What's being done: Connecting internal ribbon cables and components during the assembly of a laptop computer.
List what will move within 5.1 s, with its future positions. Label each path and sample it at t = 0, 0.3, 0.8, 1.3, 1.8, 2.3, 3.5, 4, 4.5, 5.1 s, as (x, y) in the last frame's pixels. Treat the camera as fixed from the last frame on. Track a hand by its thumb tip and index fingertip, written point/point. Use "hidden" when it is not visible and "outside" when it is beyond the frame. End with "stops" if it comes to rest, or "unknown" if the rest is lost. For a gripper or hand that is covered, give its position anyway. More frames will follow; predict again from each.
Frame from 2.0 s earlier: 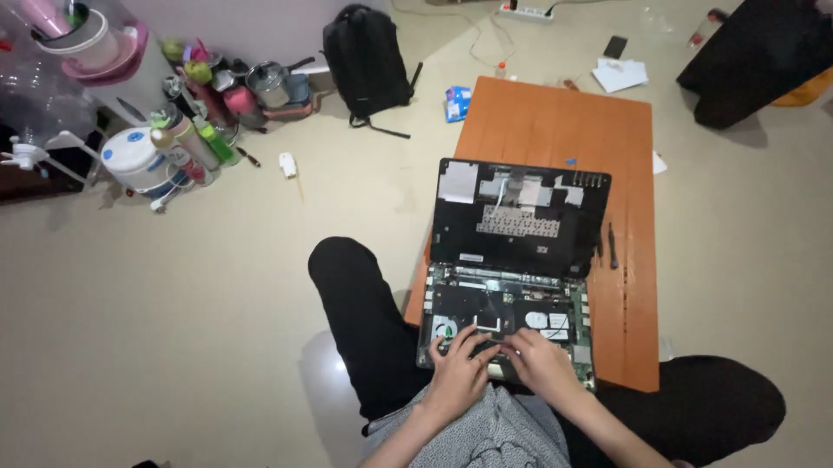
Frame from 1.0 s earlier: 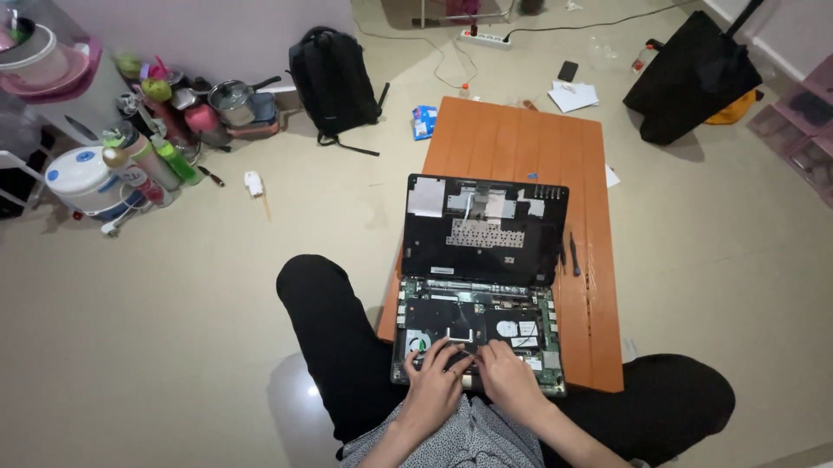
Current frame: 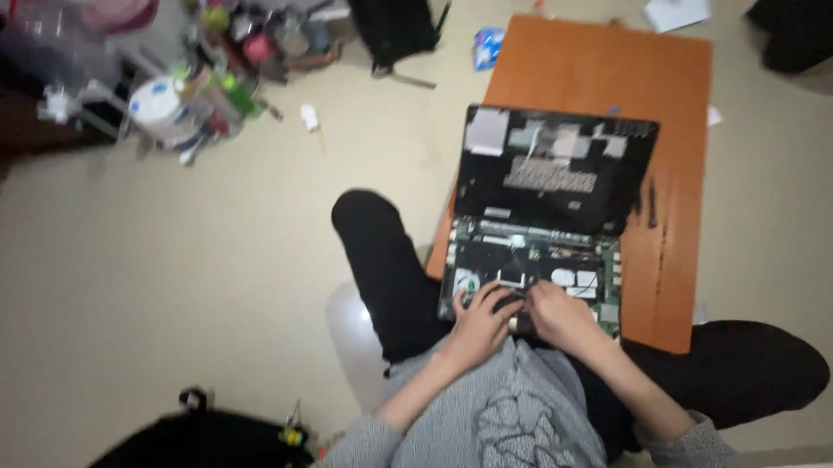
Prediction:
left hand: (506, 323)/(523, 304) (491, 332)/(503, 311) (491, 331)/(501, 313) (491, 329)/(503, 312) (488, 318)/(498, 301) (428, 180)/(458, 225) (500, 292)/(505, 278) (497, 294)/(504, 284) (507, 305)/(516, 287) (506, 304)/(512, 289)
right hand: (529, 305)/(536, 300) (515, 312)/(520, 304) (516, 315)/(517, 307) (518, 317)/(515, 307) stops

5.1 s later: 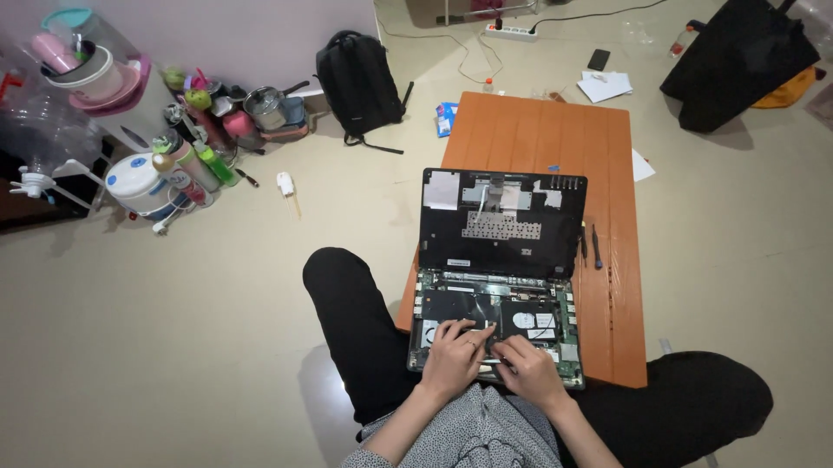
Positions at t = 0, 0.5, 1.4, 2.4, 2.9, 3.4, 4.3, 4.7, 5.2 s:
flat silver pry tool: (492, 361) (492, 360) (490, 362) (509, 343) (505, 348) stops
right hand: (503, 361)/(495, 348) (502, 359)/(496, 349) (502, 365)/(495, 355) (514, 341)/(511, 336) (505, 350)/(504, 346) (503, 353)/(505, 353) (497, 358)/(509, 362) (498, 357)/(510, 361) (502, 356)/(505, 351)

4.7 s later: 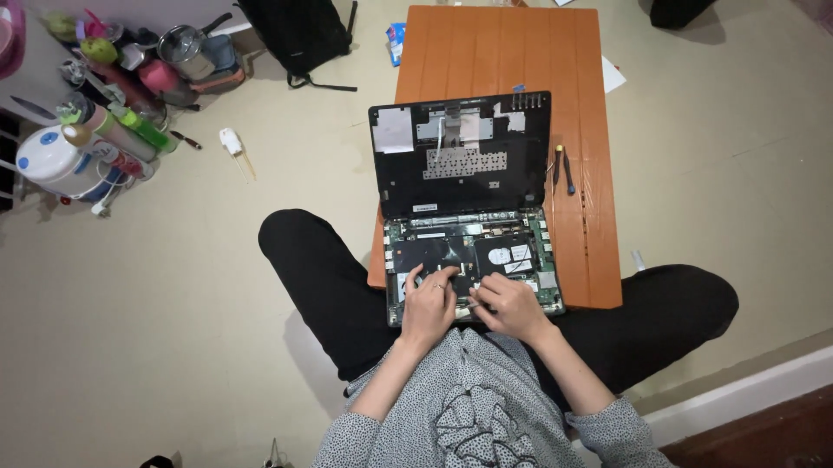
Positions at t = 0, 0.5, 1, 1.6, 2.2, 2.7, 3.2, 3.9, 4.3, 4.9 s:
flat silver pry tool: (474, 300) (479, 295) (478, 295) (479, 294) (474, 296) (475, 296) (474, 295) (565, 253) (568, 244) (558, 239)
right hand: (473, 301)/(484, 303) (477, 298)/(480, 293) (475, 298)/(476, 291) (476, 297)/(476, 292) (477, 301)/(477, 293) (475, 301)/(479, 294) (480, 299)/(483, 298) (564, 244)/(542, 257) (559, 239)/(569, 240) (578, 215)/(581, 207)

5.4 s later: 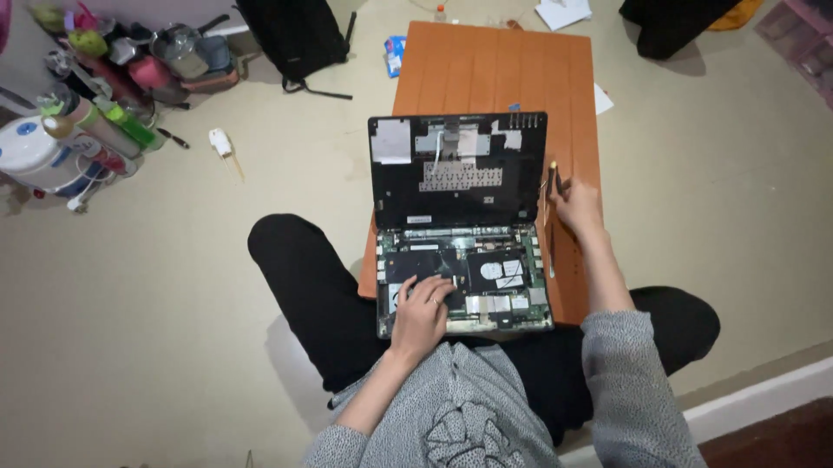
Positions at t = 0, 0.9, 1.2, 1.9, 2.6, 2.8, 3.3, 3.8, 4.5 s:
black screwdriver with blue cap: (560, 187) (514, 285) (504, 279) (487, 282) (490, 278) (490, 281) (489, 281) (492, 281) (499, 279)
right hand: (554, 201)/(563, 191) (522, 285)/(516, 277) (507, 277)/(494, 278) (491, 279)/(488, 279) (478, 287)/(480, 280) (477, 287)/(479, 281) (475, 287)/(476, 282) (475, 288)/(477, 281) (481, 282)/(479, 280)

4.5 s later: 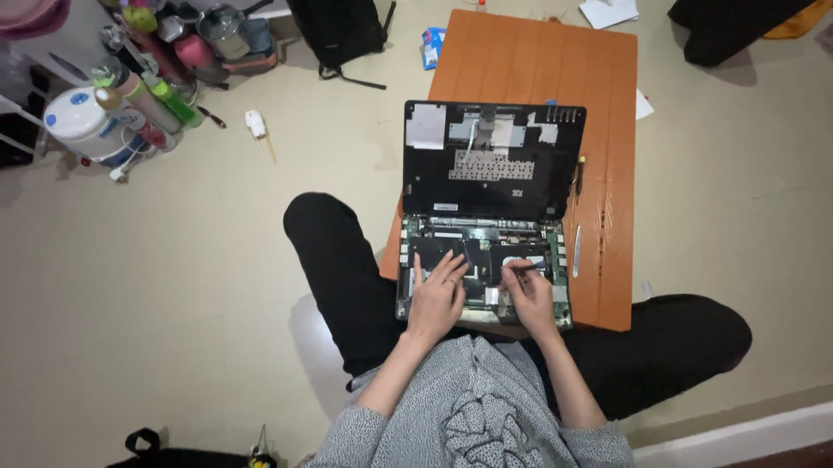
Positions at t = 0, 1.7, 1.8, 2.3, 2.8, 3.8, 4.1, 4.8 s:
black screwdriver with blue cap: (523, 269) hidden (819, 346) (511, 263) (513, 264) (499, 272) (491, 278) (492, 283)
left hand: (457, 282)/(467, 265) (466, 283)/(474, 266) (467, 281)/(475, 264) (463, 283)/(473, 266) (465, 283)/(475, 267) (468, 287)/(477, 279) (475, 293)/(480, 284) (484, 294)/(481, 291)
right hand: (504, 272)/(502, 271) outside (812, 390)/(826, 409) (495, 275)/(499, 261) (499, 270)/(496, 265) (492, 280)/(490, 277) (484, 286)/(488, 280) (479, 291)/(488, 287)

